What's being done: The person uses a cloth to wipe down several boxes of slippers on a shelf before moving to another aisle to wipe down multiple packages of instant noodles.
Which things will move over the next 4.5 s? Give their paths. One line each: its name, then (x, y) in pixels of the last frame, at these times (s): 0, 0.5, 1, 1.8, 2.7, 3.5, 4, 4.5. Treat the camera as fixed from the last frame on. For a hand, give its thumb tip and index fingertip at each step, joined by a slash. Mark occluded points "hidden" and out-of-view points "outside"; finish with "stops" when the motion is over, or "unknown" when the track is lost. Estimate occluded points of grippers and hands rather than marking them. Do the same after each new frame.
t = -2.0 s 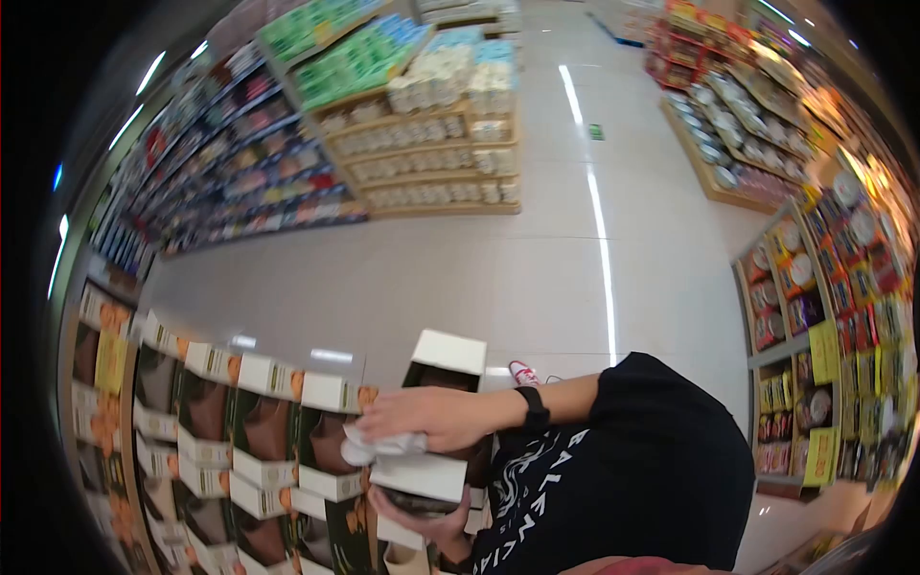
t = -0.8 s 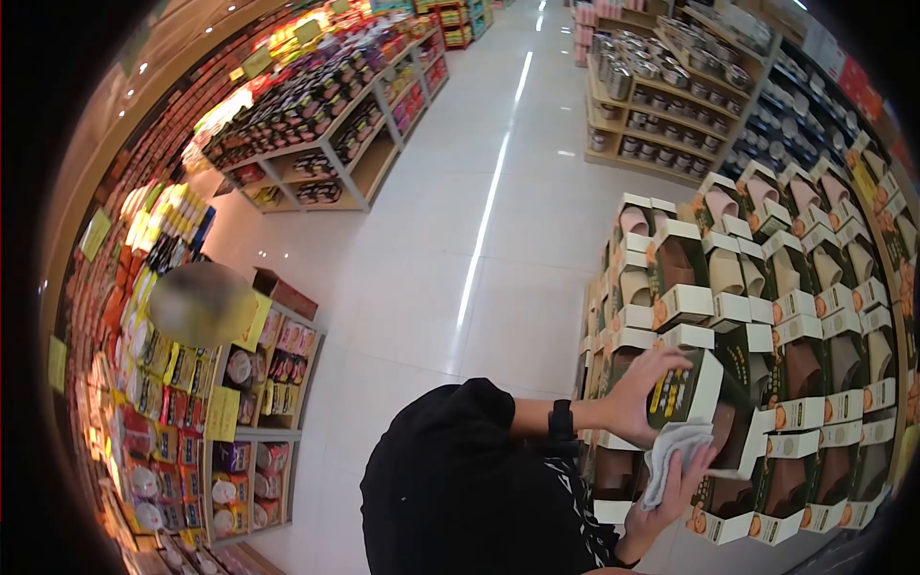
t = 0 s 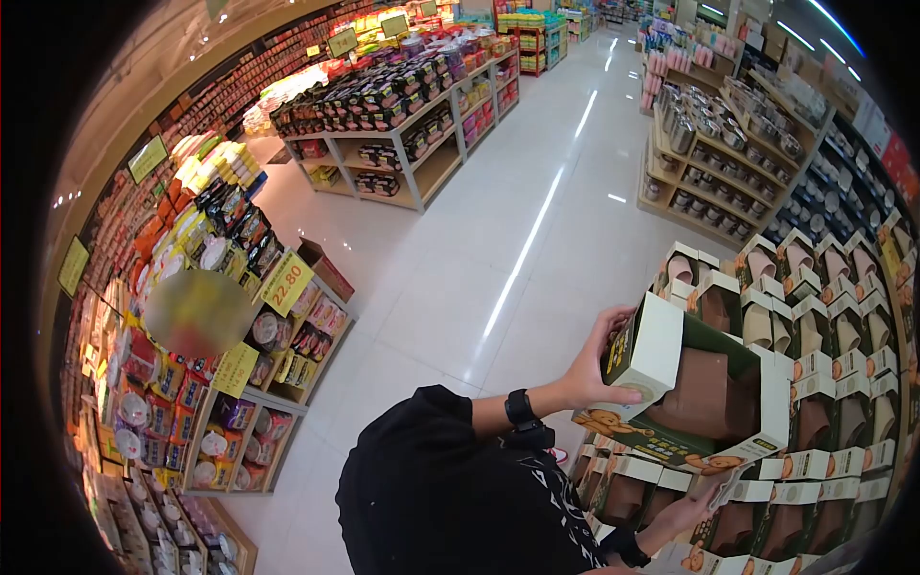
light grey cleaning cloth: (724, 489) (672, 476) (614, 458) hidden hidden outside outside outside
green and white box of brown slippers: (693, 391) (705, 425) (722, 424) (723, 488) (713, 519) (701, 569) outside (680, 574)
left hand: (639, 397)/(633, 304) (645, 418)/(650, 326) (664, 429)/(665, 337) (686, 379)/(707, 389) (715, 414)/(721, 421) (719, 527)/(760, 497) (649, 573)/(711, 565) (654, 555)/(720, 535)
right hand: (701, 490)/(724, 479) (711, 481)/(703, 460) (629, 459)/(633, 439) (682, 495)/(680, 477) outside outside outside outside

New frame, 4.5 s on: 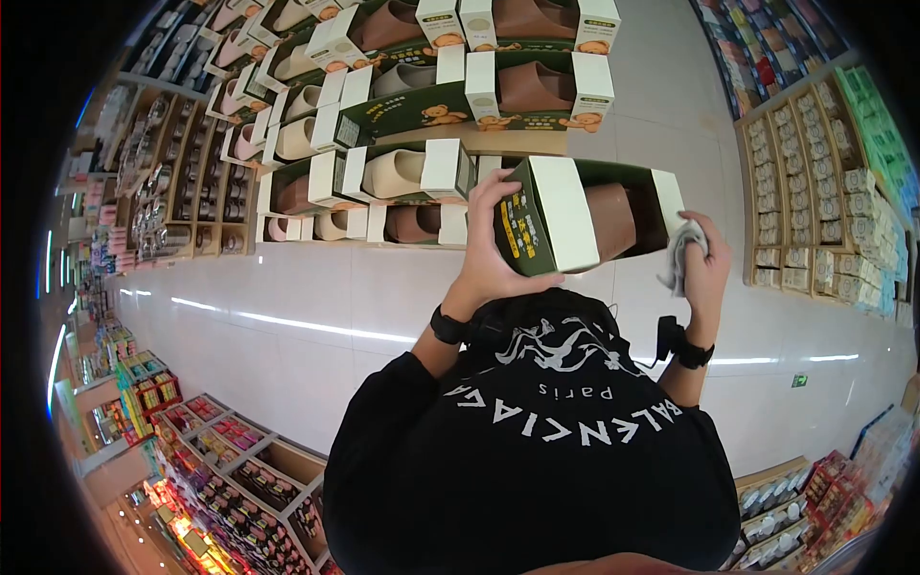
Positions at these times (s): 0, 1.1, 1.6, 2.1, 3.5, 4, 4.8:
light grey cleaning cloth: (686, 254) (600, 187) (601, 189) (548, 248) (465, 566) outside outside
green and white box of brown slippers: (589, 218) (530, 166) (520, 163) (526, 188) hidden hidden hidden
left hand: (557, 275)/(514, 182) (487, 198)/(462, 158) (478, 213)/(474, 184) (546, 280)/(523, 257) (517, 571)/(513, 571) outside outside
right hand: (678, 237)/(681, 220) (587, 164)/(622, 151) (592, 149)/(616, 143) (553, 207)/(539, 201) (456, 567)/(456, 566) outside outside

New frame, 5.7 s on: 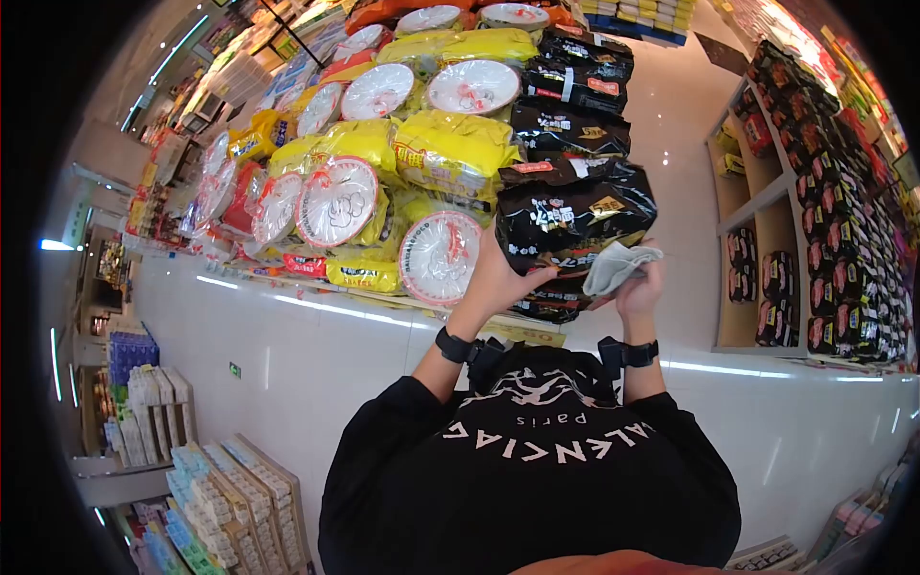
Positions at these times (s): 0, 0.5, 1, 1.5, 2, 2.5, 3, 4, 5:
light grey cleaning cloth: (617, 267) (664, 279) (706, 297) (656, 298) (452, 351) (646, 314) (610, 320) (665, 359) (497, 381)
black instant noodle multipack: (575, 216) (570, 264) (582, 288) (539, 269) (560, 257) (562, 304) (545, 280) (593, 296) (539, 258)
left hand: (553, 279)/(525, 213) (541, 325)/(504, 253) (485, 321)/(515, 280) (491, 294)/(536, 291) (477, 307)/(524, 297) (474, 316)/(513, 300) (491, 287)/(525, 274) (511, 294)/(538, 293) (504, 308)/(537, 307)
right hand: (643, 262)/(637, 253) (681, 274)/(669, 250) (719, 305)/(703, 270) (669, 311)/(654, 274) (488, 393)/(449, 374) (627, 342)/(649, 302) (615, 368)/(611, 328) (655, 387)/(653, 354) (516, 420)/(490, 405)

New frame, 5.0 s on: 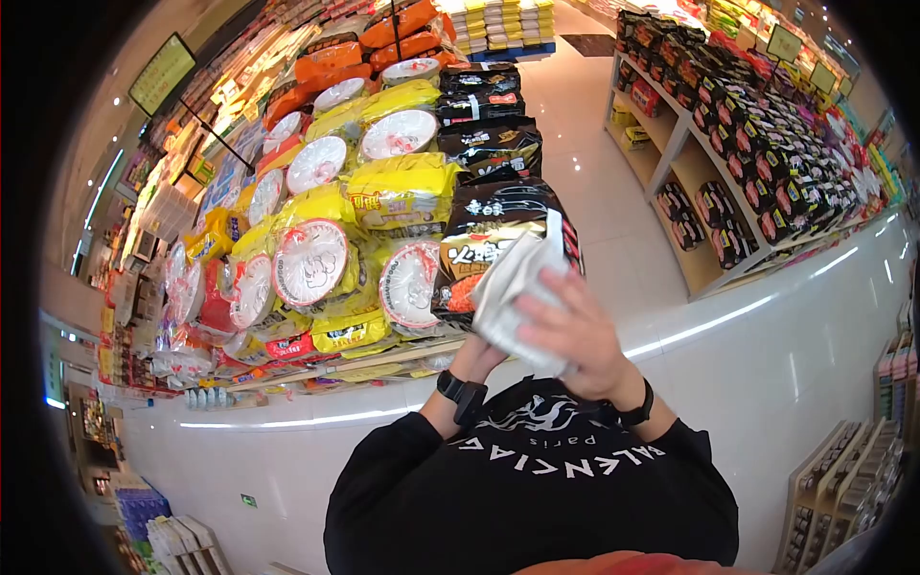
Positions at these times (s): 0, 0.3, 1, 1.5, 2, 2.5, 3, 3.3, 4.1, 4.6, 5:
light grey cleaning cloth: (517, 299) (559, 246) (617, 250) (562, 263) (546, 268) (566, 334) (605, 295) (570, 276) (607, 320) (538, 310) (558, 334)
black instant noodle multipack: (503, 247) (514, 267) (499, 336) (493, 361) (522, 370) (533, 367) (501, 312) (518, 231) (540, 240) (557, 228) (507, 225)
left hand: (492, 288)/(520, 277) (476, 286)/(501, 280) (474, 307)/(493, 296) (479, 319)/(501, 309) (481, 314)/(505, 305) (482, 302)/(510, 293) (475, 299)/(505, 288) (476, 265)/(508, 254) (484, 278)/(507, 270) (490, 270)/(522, 269) (439, 264)/(457, 251)
right hand: (548, 337)/(522, 314) (576, 292)/(559, 250) (624, 288)/(624, 251) (575, 288)/(562, 260) (565, 283)/(546, 261) (598, 349)/(573, 330) (606, 348)/(620, 301) (542, 323)/(525, 320) (581, 335)/(585, 318) (541, 340)/(526, 332) (575, 341)/(560, 322)

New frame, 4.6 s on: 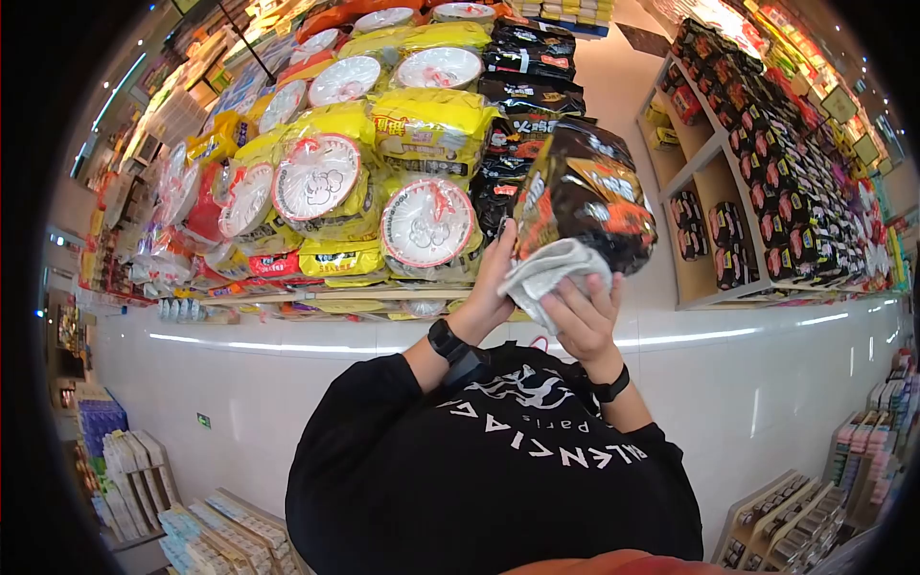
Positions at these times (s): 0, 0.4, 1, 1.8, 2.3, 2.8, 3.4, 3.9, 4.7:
light grey cleaning cloth: (553, 275) (561, 306) (573, 329) (573, 257) (565, 250) (569, 257) (562, 260) (568, 275) (563, 299)
black instant noodle multipack: (585, 198) (534, 183) (577, 235) (550, 180) (541, 171) (536, 177) (529, 165) stops
left hand: (510, 222)/(542, 230) (458, 203)/(479, 195) (529, 246)/(513, 215) (505, 213)/(491, 185) (498, 189)/(479, 169) (482, 222)/(470, 197) (437, 237)/(412, 207) (443, 233)/(423, 205) (421, 250)/(414, 237)
right hand: (549, 306)/(537, 294) (576, 316)/(566, 293) (571, 298)/(583, 269) (559, 230)/(566, 215) (552, 216)/(564, 205) (559, 222)/(573, 199) (563, 222)/(583, 204) (579, 241)/(591, 233) (572, 267)/(581, 257)

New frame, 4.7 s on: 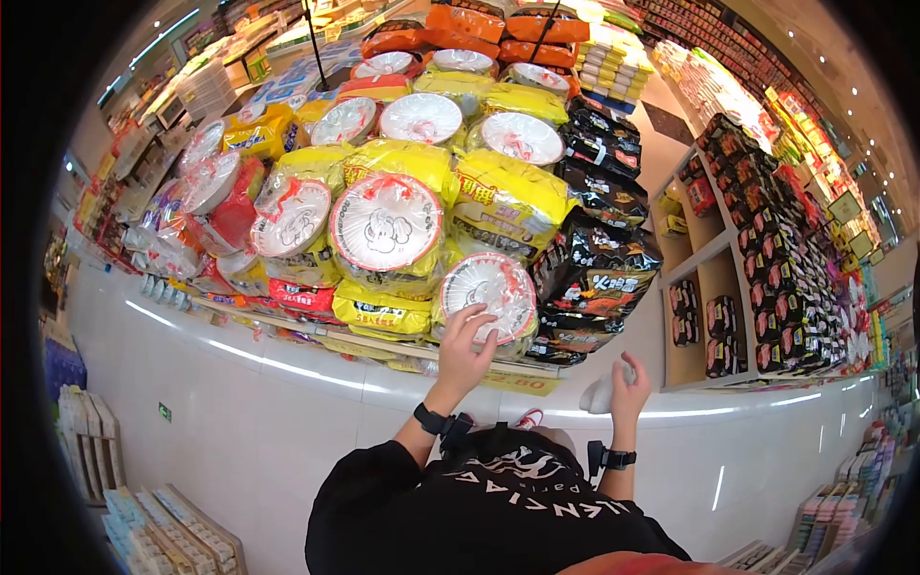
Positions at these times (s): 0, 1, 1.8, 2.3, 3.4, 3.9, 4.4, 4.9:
light grey cleaning cloth: (604, 391) (746, 355) (708, 239) (665, 208) (688, 200) (731, 160) (728, 160) (753, 188)
black instant noodle multipack: (604, 194) (604, 194) (604, 194) (602, 188) (689, 194) (708, 203) (718, 188) (712, 182)
left hand: (495, 332)/(491, 318) (721, 319)/(722, 307) (687, 206)/(673, 184) (640, 202)/(634, 186) (721, 213)/(721, 205) (744, 221)/(736, 219) (749, 210)/(746, 201) (743, 204)/(740, 199)
right hand: (618, 364)/(624, 355) (755, 351)/(762, 342) (713, 228)/(705, 226) (660, 198)/(653, 189) (686, 196)/(666, 182) (733, 173)/(736, 163) (727, 161)/(725, 147) (753, 193)/(757, 188)

